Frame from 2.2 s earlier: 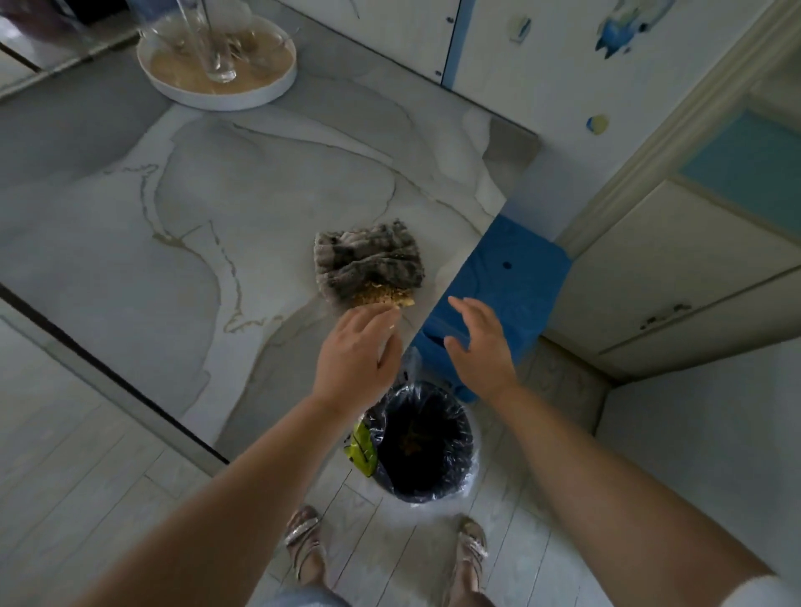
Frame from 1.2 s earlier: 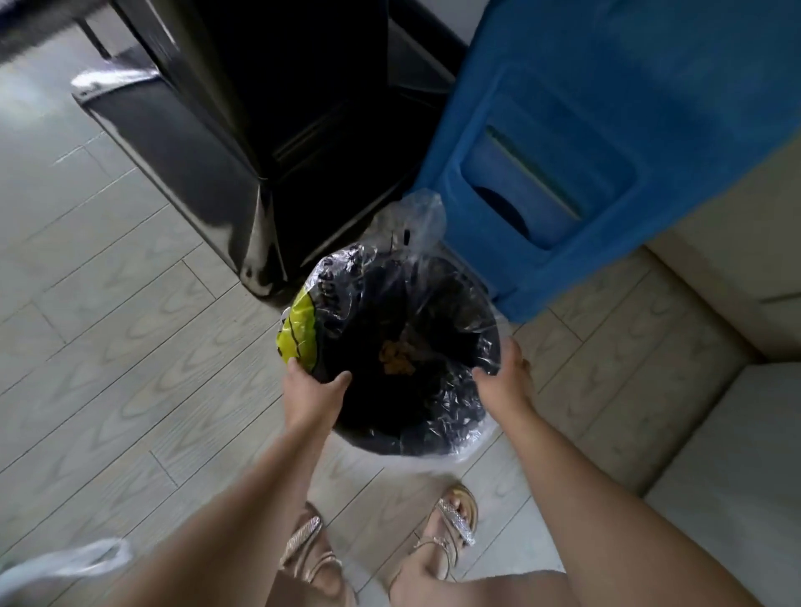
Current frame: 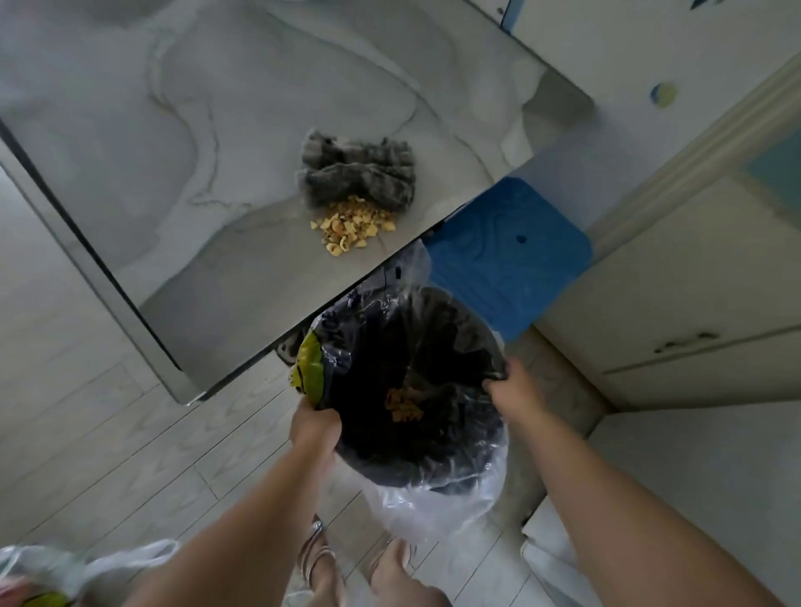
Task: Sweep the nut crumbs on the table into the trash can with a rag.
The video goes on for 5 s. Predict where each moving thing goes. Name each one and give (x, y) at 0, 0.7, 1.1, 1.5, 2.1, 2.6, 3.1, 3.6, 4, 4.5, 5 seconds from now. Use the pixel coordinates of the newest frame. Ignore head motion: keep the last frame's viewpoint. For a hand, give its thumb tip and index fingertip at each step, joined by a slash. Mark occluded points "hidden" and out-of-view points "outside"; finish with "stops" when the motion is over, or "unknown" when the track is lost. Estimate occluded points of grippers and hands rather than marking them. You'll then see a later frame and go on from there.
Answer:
black trash can with plastic liner: (407, 388) (399, 350) (399, 342) (395, 353) (392, 369) (391, 375) (392, 366) (386, 368) (385, 372) (384, 377) (397, 370)
gray-brown ribbed rag: (357, 173) (344, 168) (344, 170) (348, 203) (376, 263) (385, 279) (359, 189) (307, 178) (319, 258) (375, 310) (382, 255)
pile of nut crumbs: (353, 225) (353, 225) (353, 225) (364, 256) (371, 356) stops
left hand: (330, 421)/(330, 392) (317, 382)/(312, 362) (322, 366)/(329, 361) (310, 367)/(318, 368) (305, 365)/(313, 373) (309, 367)/(311, 371) (309, 375)/(315, 370) (295, 382)/(302, 390) (297, 380)/(303, 380) (299, 379)/(306, 366) (314, 370)/(317, 363)
right hand: (484, 380)/(486, 364) (340, 178)/(328, 136) (333, 175)/(320, 163) (338, 209)/(321, 202) (366, 270)/(366, 271) (386, 280)/(382, 284) (359, 187)/(361, 188) (286, 168)/(285, 157) (309, 261)/(296, 261) (373, 324)/(359, 322) (387, 251)/(385, 249)

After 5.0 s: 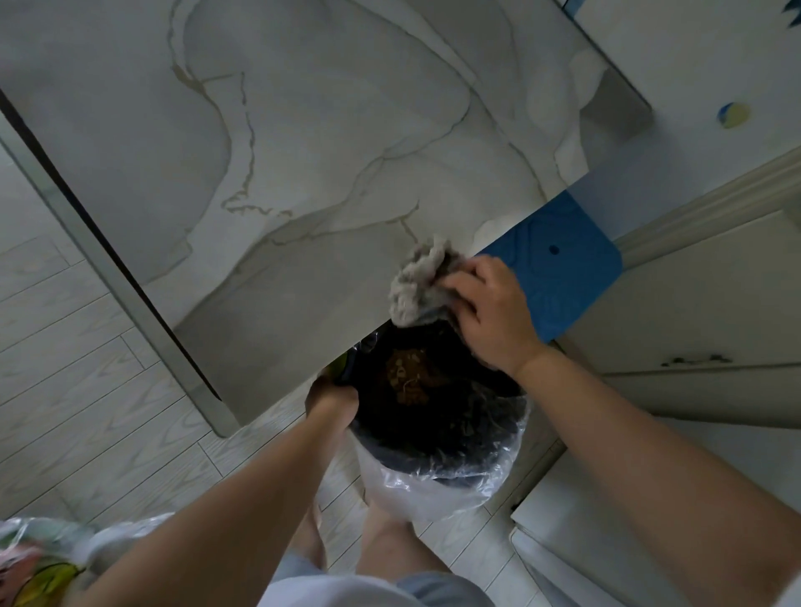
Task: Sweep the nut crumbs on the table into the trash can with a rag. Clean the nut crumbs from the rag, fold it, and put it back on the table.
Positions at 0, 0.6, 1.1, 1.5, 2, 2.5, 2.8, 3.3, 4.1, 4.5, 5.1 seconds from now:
black trash can with plastic liner: (433, 395) (432, 380) (427, 410) (432, 415) (435, 428) (411, 413) (400, 403) stops
gray-brown ribbed rag: (436, 285) (380, 228) (418, 366) (439, 371) (479, 439) (433, 415) (427, 401) (423, 399) (410, 389) (420, 389) (408, 395)
left hand: (348, 390)/(349, 379) (344, 390)/(349, 384) (342, 386)/(344, 371) (345, 404)/(347, 375) (357, 424)/(358, 395) (361, 401)/(369, 384) (361, 384)/(367, 373) (391, 374)/(385, 339) (413, 389)/(411, 387) (403, 389)/(408, 392) (412, 380)/(407, 385)
right hand: (447, 289)/(442, 282) (374, 223)/(362, 217) (411, 364)/(399, 353) (445, 376)/(430, 359) (496, 420)/(497, 398) (447, 408)/(448, 399) (444, 398)/(441, 396) (433, 394)/(437, 388) (423, 383)/(426, 378) (438, 388)/(433, 388) (427, 385)/(425, 384)

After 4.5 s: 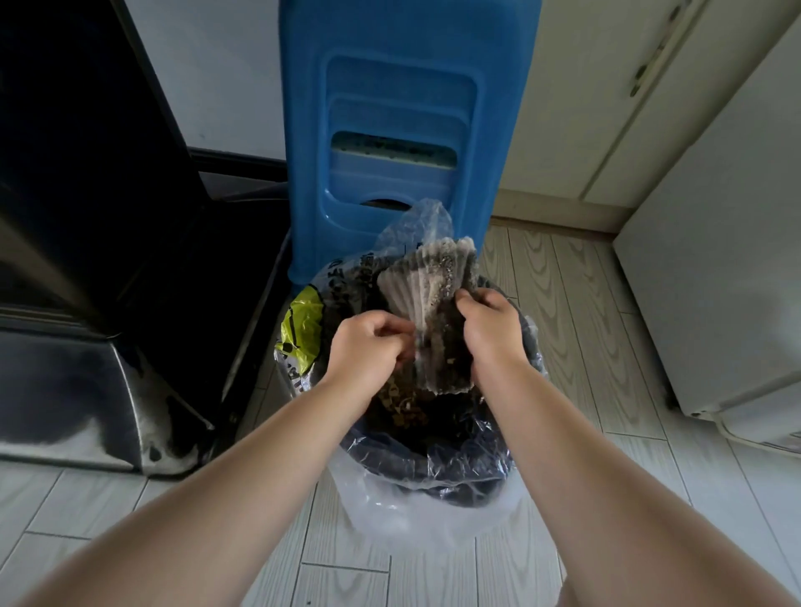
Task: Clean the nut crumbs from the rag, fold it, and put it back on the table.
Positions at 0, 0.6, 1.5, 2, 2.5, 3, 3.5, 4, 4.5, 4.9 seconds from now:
gray-brown ribbed rag: (433, 313) (424, 339) (429, 339) (445, 327) (436, 336) (438, 337) (435, 333) (418, 353) (448, 306) (454, 302)
left hand: (407, 337)/(420, 329) (408, 305)/(407, 322) (415, 326)/(401, 316) (397, 342)/(391, 337) (435, 328)/(422, 310) (422, 321)/(415, 297) (403, 326)/(410, 308) (419, 305)/(406, 307) (450, 330)/(443, 324) (453, 343)/(455, 343)
right hand: (455, 288)/(450, 294) (437, 295)/(433, 298) (437, 289)/(446, 289) (464, 295)/(478, 290) (424, 306)/(422, 301) (434, 326)/(427, 311) (445, 317)/(442, 303) (419, 347)/(402, 313) (463, 300)/(462, 280) (475, 294)/(475, 267)

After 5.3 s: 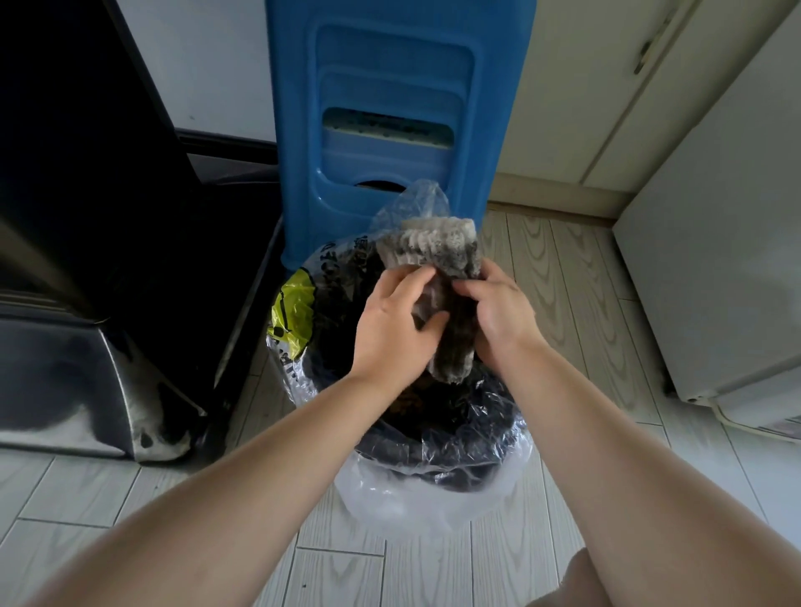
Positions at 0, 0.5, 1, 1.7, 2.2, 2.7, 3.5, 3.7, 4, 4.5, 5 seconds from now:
gray-brown ribbed rag: (441, 290) (433, 294) (450, 295) (411, 304) (406, 304) (405, 298) (443, 245) (447, 301) (449, 253) (446, 291) (436, 284)
left hand: (440, 308)/(431, 263) (409, 321)/(411, 329) (421, 289)/(405, 302) (382, 222)/(362, 236) (410, 215)/(410, 227) (400, 221)/(376, 195) (355, 173)/(368, 185) (374, 218)/(369, 247) (348, 169)/(373, 188) (389, 267)/(371, 224) (339, 260)/(348, 241)
right hand: (452, 282)/(443, 249) (457, 284)/(454, 254) (490, 286)/(488, 266) (435, 336)/(445, 308) (441, 288)/(457, 172) (434, 316)/(455, 303) (531, 205)/(517, 195) (514, 248)/(500, 247) (548, 240)/(550, 177) (523, 265)/(531, 255) (537, 289)/(539, 262)

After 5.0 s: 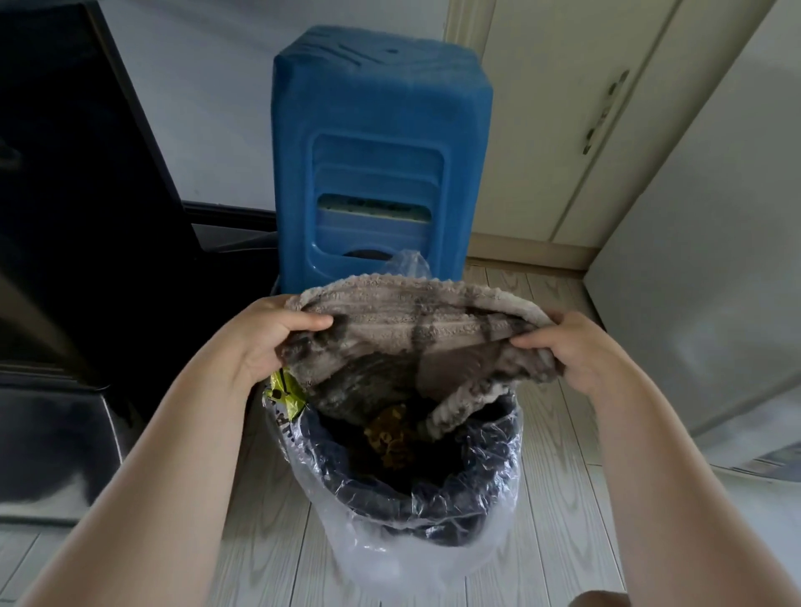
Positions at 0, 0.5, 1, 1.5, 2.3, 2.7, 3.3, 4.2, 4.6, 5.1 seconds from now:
gray-brown ribbed rag: (421, 345) (431, 354) (429, 325) (432, 332) (422, 352) (426, 350) (537, 157) hidden hidden hidden
left hand: (335, 328)/(342, 310) (348, 312)/(347, 313) (322, 266)/(336, 266) (337, 278)/(351, 276) (332, 299)/(338, 313) (343, 328)/(346, 310) outside/(398, 111) unknown
right hand: (509, 346)/(509, 322) (510, 341)/(514, 319) (532, 297)/(530, 279) (534, 303)/(525, 288) (533, 332)/(511, 321) (537, 310)/(515, 308) (670, 63)/(618, 159) unknown

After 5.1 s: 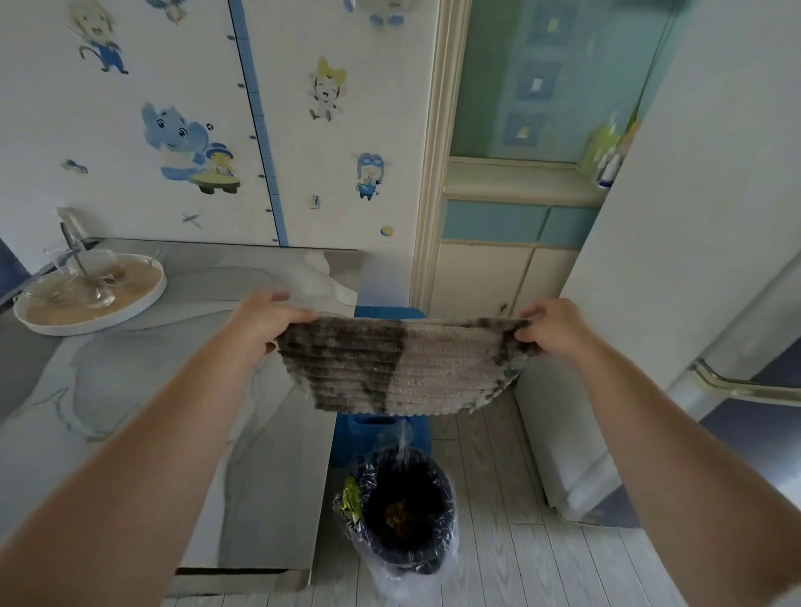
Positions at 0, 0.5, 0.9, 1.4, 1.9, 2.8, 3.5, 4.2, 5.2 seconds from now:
gray-brown ribbed rag: (400, 365) (401, 338) (417, 338) (413, 335) (350, 352) (242, 308) (168, 278) (123, 305) (294, 282)
left hand: (321, 313)/(302, 298) (303, 328)/(301, 300) (323, 320)/(316, 305) (318, 310)/(314, 313) (261, 316)/(267, 331) (235, 252)/(247, 267) (136, 276)/(162, 281) (85, 298)/(109, 289) (276, 276)/(273, 280)
right hand: (512, 336)/(516, 318) (515, 329)/(506, 302) (527, 313)/(520, 292) (518, 296)/(514, 294) (446, 288)/(447, 293) (232, 257)/(247, 272) (192, 248)/(178, 228) (138, 307)/(176, 281) (311, 284)/(324, 272)

